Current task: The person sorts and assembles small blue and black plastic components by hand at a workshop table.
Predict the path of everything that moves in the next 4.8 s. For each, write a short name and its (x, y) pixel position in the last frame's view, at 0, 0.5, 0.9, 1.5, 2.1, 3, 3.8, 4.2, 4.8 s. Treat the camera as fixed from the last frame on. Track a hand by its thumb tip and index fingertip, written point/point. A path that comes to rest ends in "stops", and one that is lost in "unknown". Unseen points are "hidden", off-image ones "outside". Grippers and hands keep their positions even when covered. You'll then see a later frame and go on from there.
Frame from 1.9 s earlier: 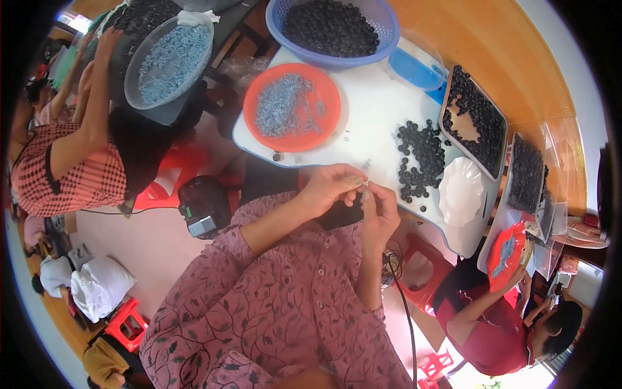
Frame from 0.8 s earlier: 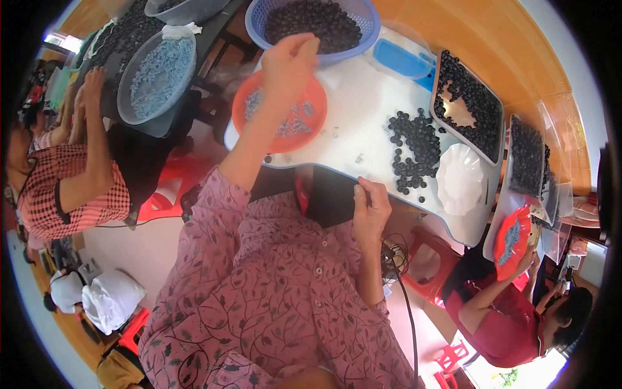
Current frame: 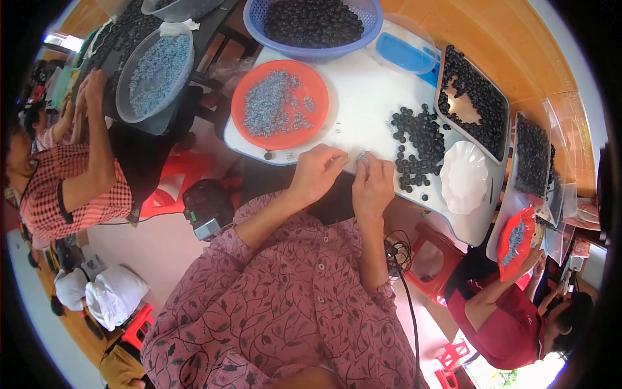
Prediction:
small blue plastic insert: (362, 157) hidden hidden hidden hidden hidden (401, 182) (392, 179) hidden
black round plastic disc: hidden hidden hidden hidden hidden hidden (398, 165) (388, 168) (383, 176)
left hand: (342, 159)/(343, 155) (353, 164)/(353, 164) (366, 169)/(365, 177) (396, 174)/(402, 166) (391, 176)/(402, 169) (403, 166)/(406, 159) (391, 161)/(403, 158) (379, 163)/(387, 168) (378, 169)/(383, 174)
right hand: (363, 163)/(369, 156) (362, 173)/(369, 170) (365, 180)/(371, 179) (401, 184)/(404, 180) (411, 185)/(414, 181) (407, 186)/(410, 182) (404, 186)/(408, 182) (395, 185)/(400, 181) (383, 182)/(389, 179)

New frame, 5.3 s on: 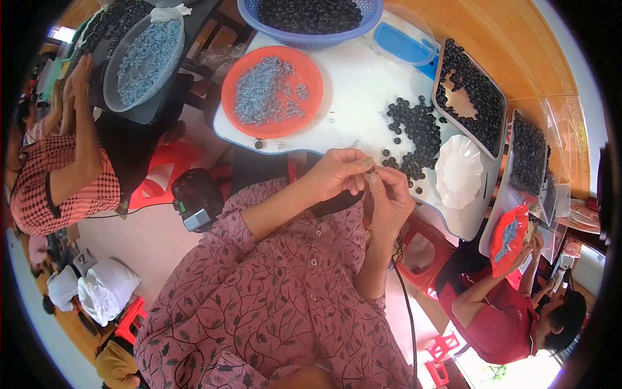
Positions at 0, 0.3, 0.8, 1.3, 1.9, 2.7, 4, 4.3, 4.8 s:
right hand: (373, 177)/(378, 172) (371, 176)/(376, 175) (408, 158)/(413, 157) (410, 162)/(417, 157) (409, 155)/(412, 152) (385, 168)/(387, 156) (370, 172)/(376, 166) stops

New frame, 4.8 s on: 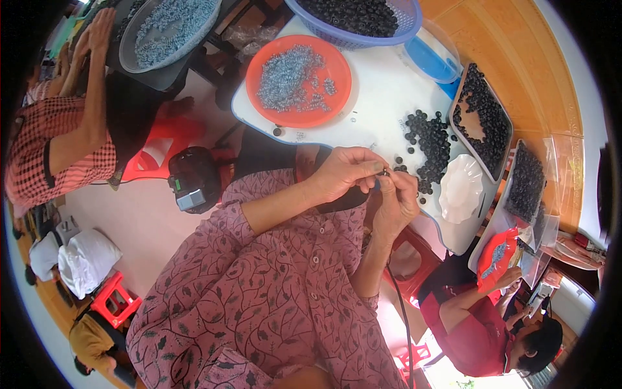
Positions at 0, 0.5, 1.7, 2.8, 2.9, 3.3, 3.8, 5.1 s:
black round plastic disc: (382, 172) (382, 172) (375, 173) (371, 171) (368, 167) (368, 163) (367, 169) (368, 181)
black round plastic cap: (386, 173) (383, 173) (376, 174) hidden hidden (369, 164) hidden (369, 181)
left hand: (378, 164)/(385, 165) (378, 166)/(384, 166) (372, 165)/(379, 165) (362, 160)/(371, 160) (361, 159)/(371, 159) (359, 154)/(375, 155) (362, 162)/(373, 161) (366, 186)/(373, 177)
right hand: (383, 177)/(388, 172) (380, 176)/(387, 172) (376, 177)/(383, 173) (377, 179)/(380, 173) (375, 179)/(379, 172) (376, 180)/(378, 174) (372, 181)/(376, 174) (376, 185)/(373, 184)

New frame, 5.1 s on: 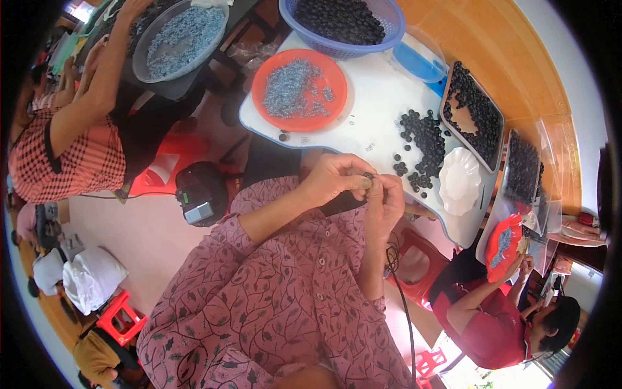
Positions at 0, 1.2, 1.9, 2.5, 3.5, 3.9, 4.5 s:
left hand: (369, 182)/(374, 173) (365, 71)/(363, 63) (372, 151)/(366, 147) (372, 154)/(370, 149) (422, 161)/(430, 155) (401, 172)/(405, 167) (388, 149)/(395, 145)
right hand: (377, 181)/(375, 180) (375, 176)/(373, 177) (369, 175)/(370, 176) (378, 173)/(379, 168) (404, 184)/(405, 181) stops

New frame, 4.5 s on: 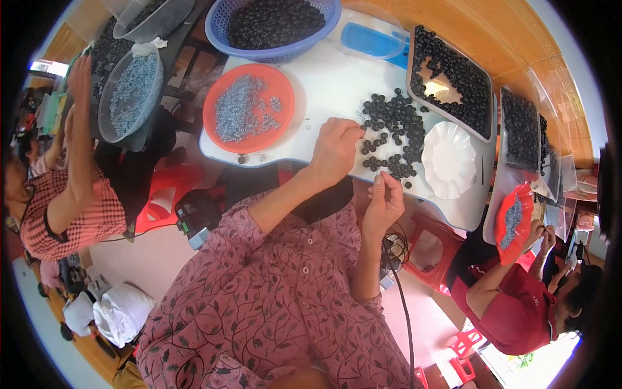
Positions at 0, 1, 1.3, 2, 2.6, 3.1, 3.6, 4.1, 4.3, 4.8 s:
small blue plastic insert: hidden hidden hidden (375, 176) (361, 172) hidden hidden hidden hidden hidden
black round plastic disc: hidden hidden hidden (365, 154) (352, 163) (353, 169) (349, 179) stops
left hand: (356, 144)/(362, 138) (389, 141)/(394, 139) (389, 143)/(390, 142) (358, 147)/(368, 147) (343, 157)/(356, 158) (345, 163)/(353, 163) (344, 174)/(350, 174) (338, 168)/(348, 169) stops
right hand: (380, 178)/(381, 173) (380, 177)/(381, 174) (380, 178)/(381, 175) (376, 179)/(379, 175) (364, 179)/(367, 174) (357, 178)/(359, 174) (348, 183)/(351, 179) (380, 156)/(383, 153) (398, 139)/(399, 134) (395, 134)/(398, 132)

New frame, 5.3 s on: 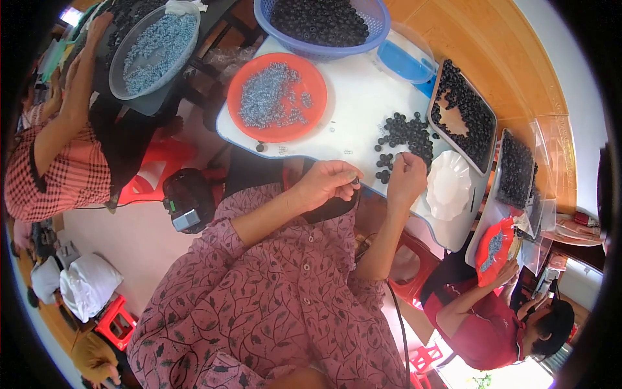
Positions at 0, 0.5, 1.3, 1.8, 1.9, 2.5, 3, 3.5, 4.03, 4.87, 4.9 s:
right hand: (400, 158)/(405, 157) (372, 175)/(380, 167) (375, 181)/(379, 170) (371, 179)/(375, 169) (371, 178)/(375, 169) (368, 179)/(372, 172) (369, 179)/(372, 167) (372, 184)/(378, 176) (362, 184)/(372, 179) stops

